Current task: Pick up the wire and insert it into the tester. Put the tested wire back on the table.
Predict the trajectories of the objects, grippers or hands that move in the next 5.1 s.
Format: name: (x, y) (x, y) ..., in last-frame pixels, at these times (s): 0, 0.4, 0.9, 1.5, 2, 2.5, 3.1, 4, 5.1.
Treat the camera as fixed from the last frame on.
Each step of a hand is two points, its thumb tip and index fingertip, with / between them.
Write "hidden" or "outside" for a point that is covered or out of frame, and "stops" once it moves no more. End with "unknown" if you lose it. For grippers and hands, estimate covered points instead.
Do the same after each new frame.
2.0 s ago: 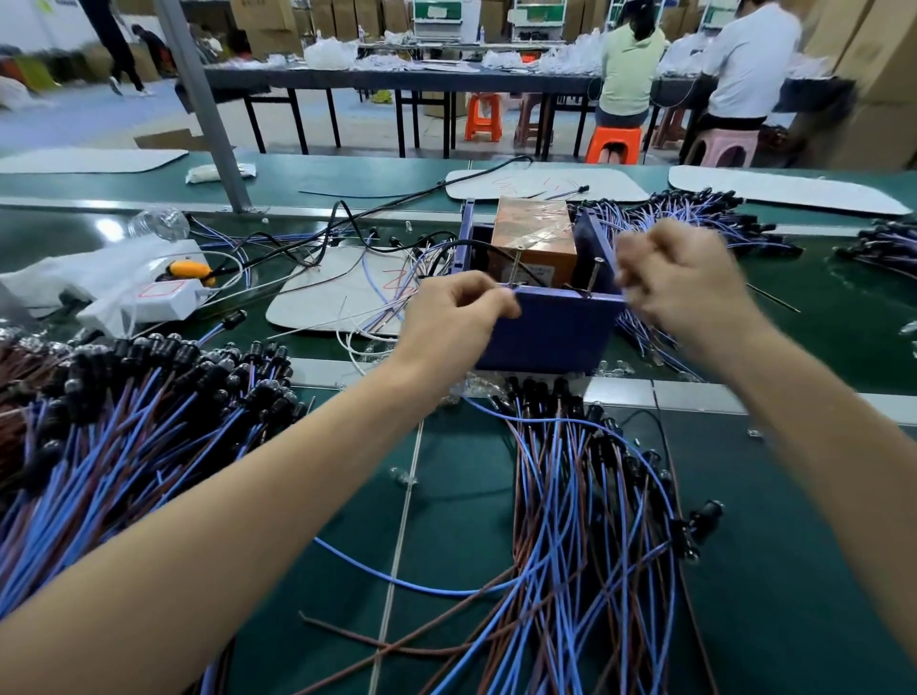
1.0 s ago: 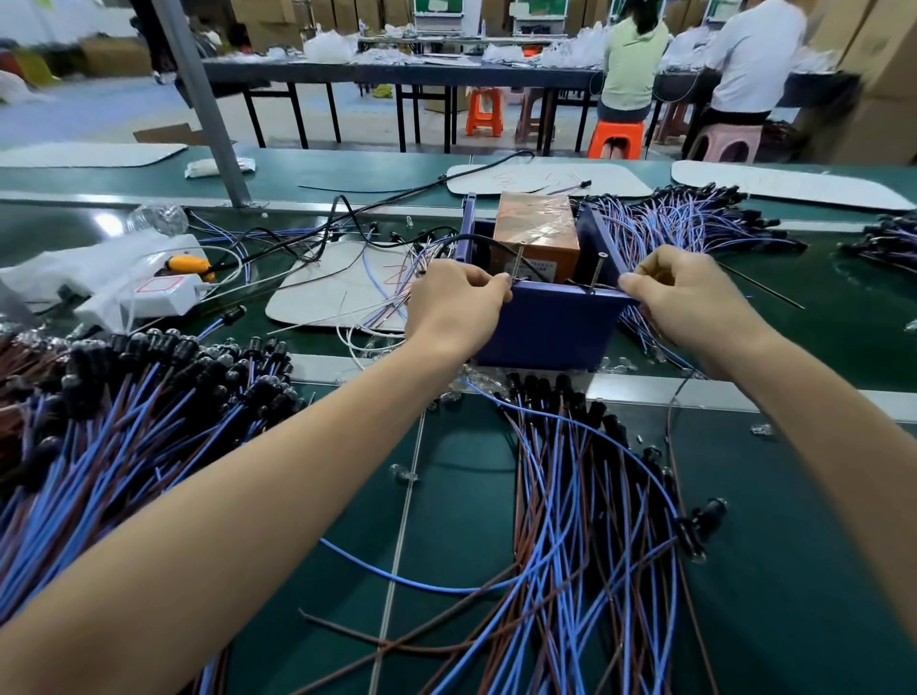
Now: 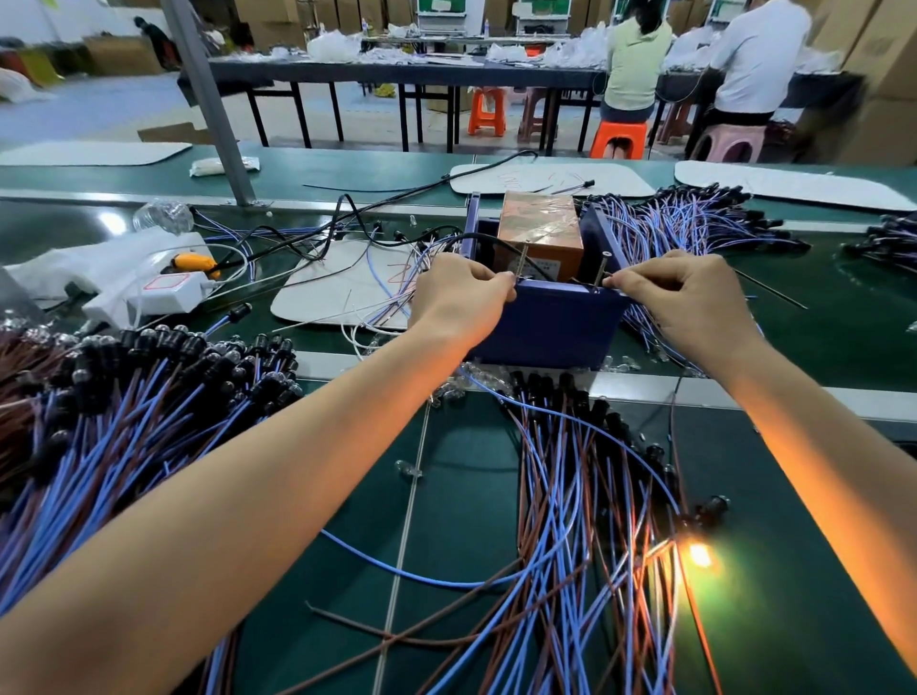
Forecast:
blue and brown wire with bulb socket: (683, 526) (685, 526) (543, 411) hidden hidden hidden hidden hidden hidden
blue and brown wire with bulb socket: hidden hidden hidden hidden hidden hidden (492, 418) (548, 323) (523, 453)
right hand: (611, 274)/(606, 272) (618, 276)/(611, 282) outside unknown

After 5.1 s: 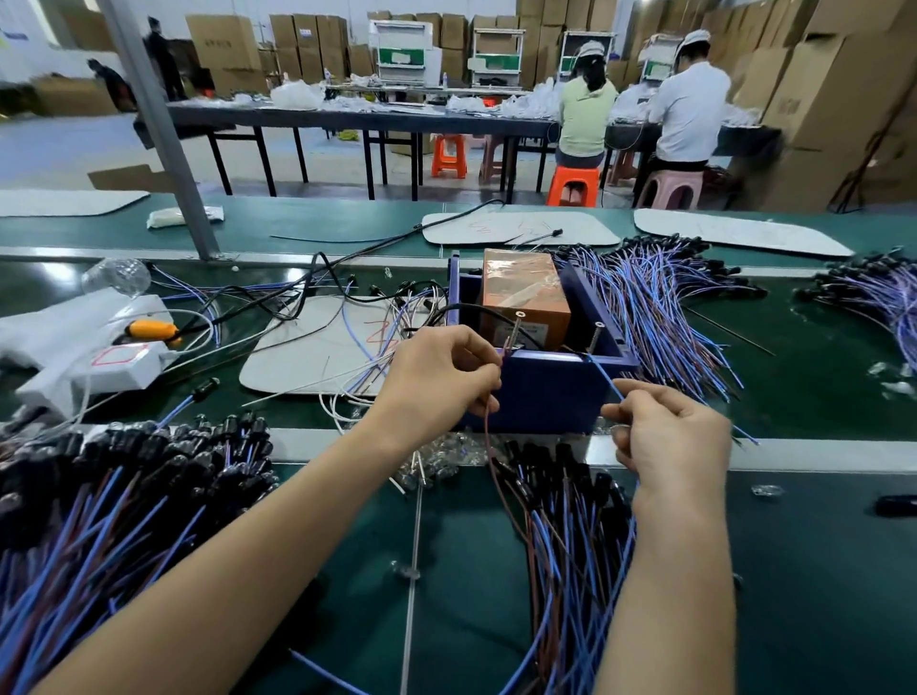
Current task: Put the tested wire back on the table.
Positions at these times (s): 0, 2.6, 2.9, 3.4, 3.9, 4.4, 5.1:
blue and brown wire with bulb socket: (527, 542) (536, 562) (527, 531) stops
left hand: (486, 376)/(496, 375) (470, 353)/(488, 327) (486, 383)/(488, 384) (492, 380)/(502, 370) (486, 377)/(503, 369) (473, 381)/(498, 373) (467, 380)/(497, 365)
right hand: (626, 406)/(606, 387) (690, 394)/(662, 394) (617, 432)/(589, 423) (619, 398)/(586, 396) (601, 401)/(570, 403) stops

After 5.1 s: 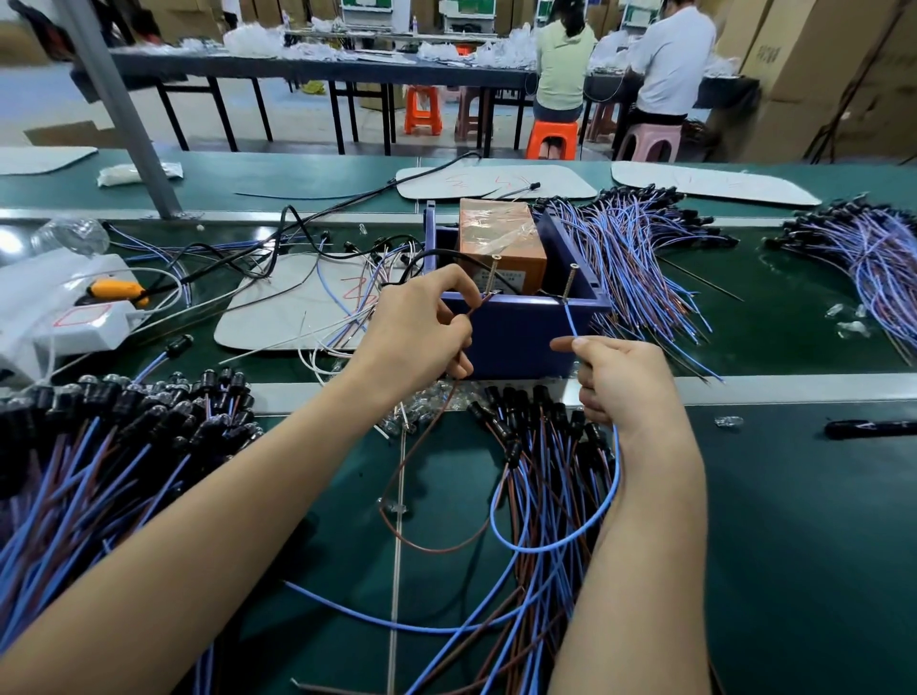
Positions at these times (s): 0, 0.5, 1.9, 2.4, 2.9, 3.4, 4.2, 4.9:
blue and brown wire with bulb socket: (509, 467) (508, 468) (507, 556) (483, 562) hidden hidden hidden hidden
blue and brown wire with bulb socket: hidden hidden hidden hidden hidden (283, 390) (568, 361) (498, 391)
left hand: (447, 325)/(476, 309) (455, 330)/(479, 316) (442, 327)/(464, 349) (490, 481)/(481, 498) (381, 458)/(388, 408) (331, 382)/(362, 330) (479, 310)/(473, 333) (542, 270)/(560, 278)
right hand: (578, 344)/(548, 344) (581, 341)/(553, 340) (580, 313)/(550, 383) (572, 485)/(574, 490) (529, 572)/(529, 579) (436, 447)/(396, 502) (537, 304)/(516, 309) (539, 232)/(527, 232)

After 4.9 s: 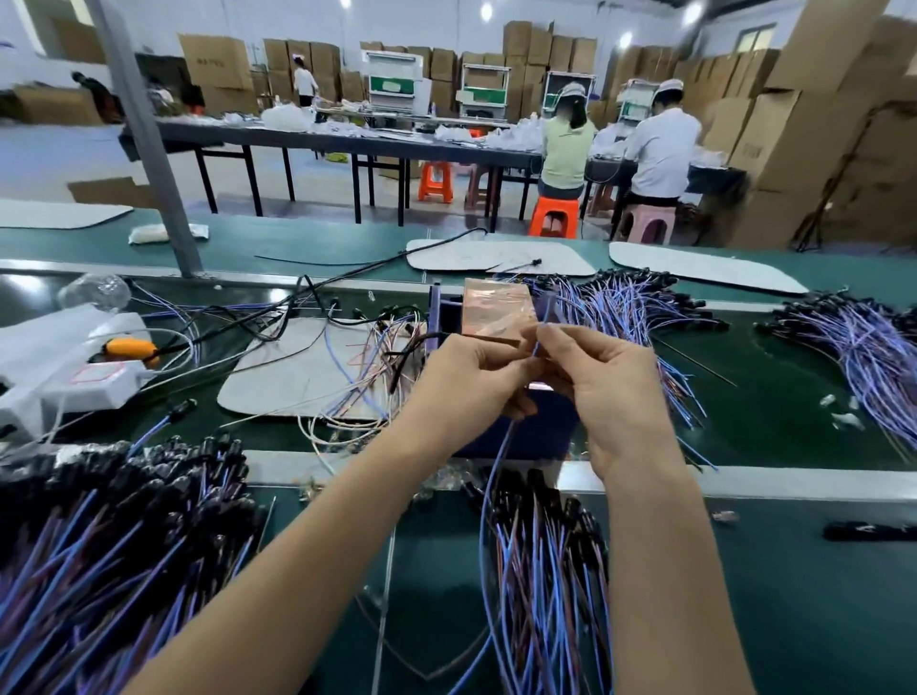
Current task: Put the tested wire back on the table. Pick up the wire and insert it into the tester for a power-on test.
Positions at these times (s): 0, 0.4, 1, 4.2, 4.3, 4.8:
blue and brown wire with bulb socket: (491, 480) (454, 534) (428, 571) hidden (511, 552) (504, 580)
left hand: (538, 362)/(555, 371) (500, 346)/(504, 374) (473, 371)/(475, 404) unknown
right hand: (535, 328)/(525, 329) (587, 370)/(579, 369) (581, 398)/(572, 405) unknown

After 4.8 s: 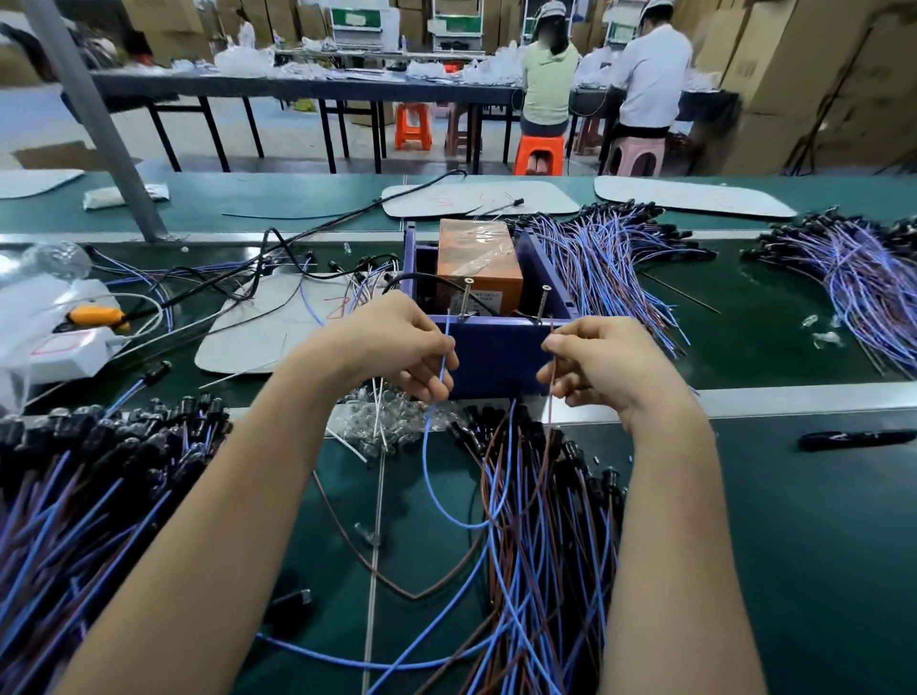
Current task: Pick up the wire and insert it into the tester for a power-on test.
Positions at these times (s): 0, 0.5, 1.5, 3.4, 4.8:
left hand: (447, 344)/(451, 373) (453, 342)/(459, 370) (436, 393)/(388, 420) (612, 226)/(643, 58) unknown
right hand: (548, 344)/(548, 349) (538, 349)/(532, 358) (474, 259)/(423, 394) (590, 196)/(541, 202) unknown

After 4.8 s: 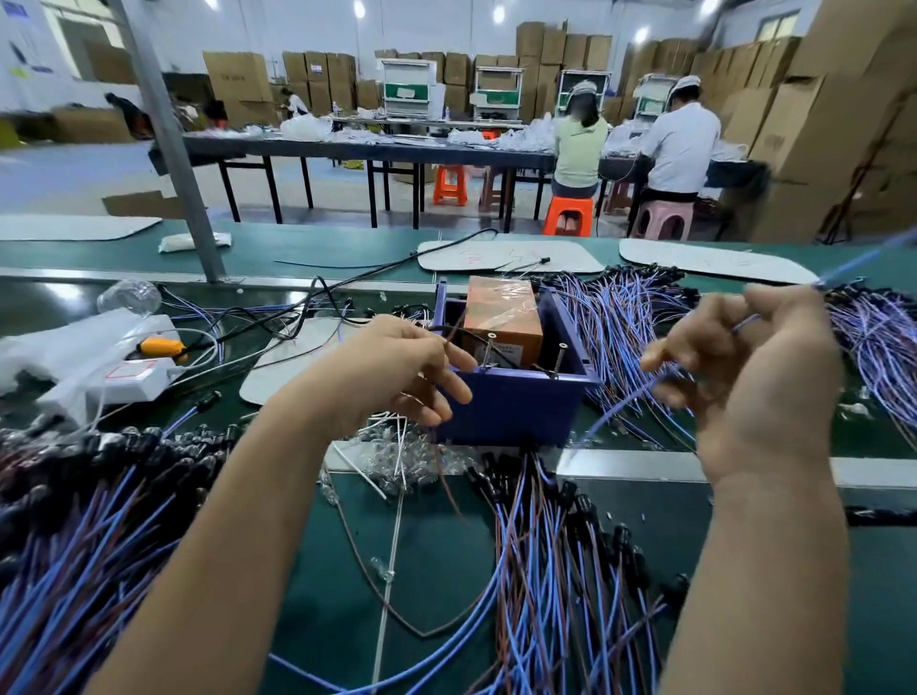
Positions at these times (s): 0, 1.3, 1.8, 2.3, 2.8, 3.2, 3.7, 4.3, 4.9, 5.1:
blue and brown wire with bulb socket: hidden hidden hidden hidden hidden hidden hidden (260, 491) (354, 397) (415, 355)

